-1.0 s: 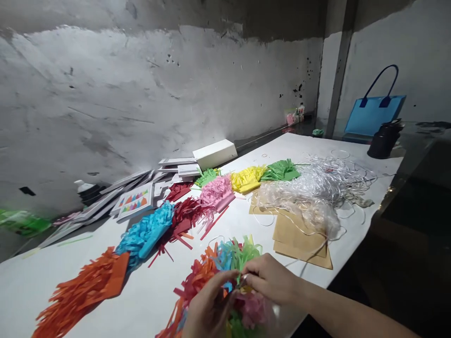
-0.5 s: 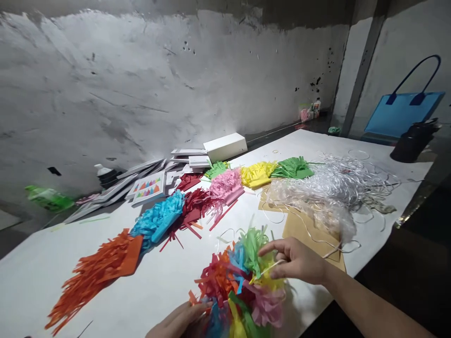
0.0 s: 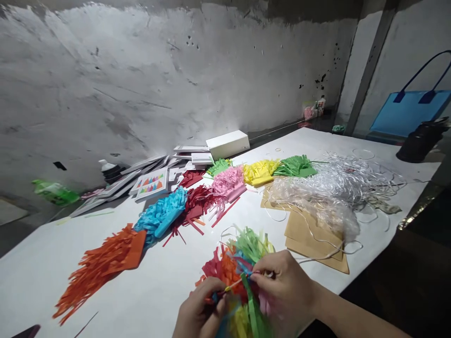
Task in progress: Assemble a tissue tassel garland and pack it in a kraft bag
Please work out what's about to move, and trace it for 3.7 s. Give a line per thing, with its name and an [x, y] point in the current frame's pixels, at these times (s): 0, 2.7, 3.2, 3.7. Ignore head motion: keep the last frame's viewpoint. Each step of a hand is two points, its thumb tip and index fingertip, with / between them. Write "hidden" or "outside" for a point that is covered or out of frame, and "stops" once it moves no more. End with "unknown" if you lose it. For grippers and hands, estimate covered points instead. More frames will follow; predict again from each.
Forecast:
multicolored tissue tassel garland: [240, 282] [242, 254] [214, 255] [227, 282]
white ribbon string: [317, 258] [275, 274] [307, 264] [311, 327]
left hand: [225, 294]/[227, 298] [265, 275]/[277, 261] [189, 248]/[194, 244] [226, 288]/[234, 276]
right hand: [252, 278]/[251, 286] [280, 283]/[287, 293] unknown

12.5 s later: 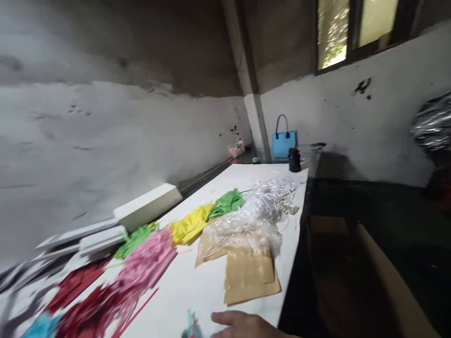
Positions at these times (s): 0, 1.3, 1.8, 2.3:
white printed packaging card: hidden hidden [292, 161] [275, 203]

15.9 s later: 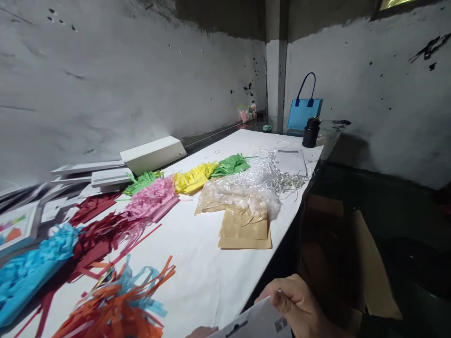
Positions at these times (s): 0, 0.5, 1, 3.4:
white printed packaging card: [254, 324] [232, 290] [220, 272] hidden
kraft paper bag: [245, 229] [245, 229] [245, 243] [248, 260]
right hand: [270, 304]/[252, 323] [255, 275]/[255, 257] [266, 242]/[263, 226] [241, 261]/[237, 259]

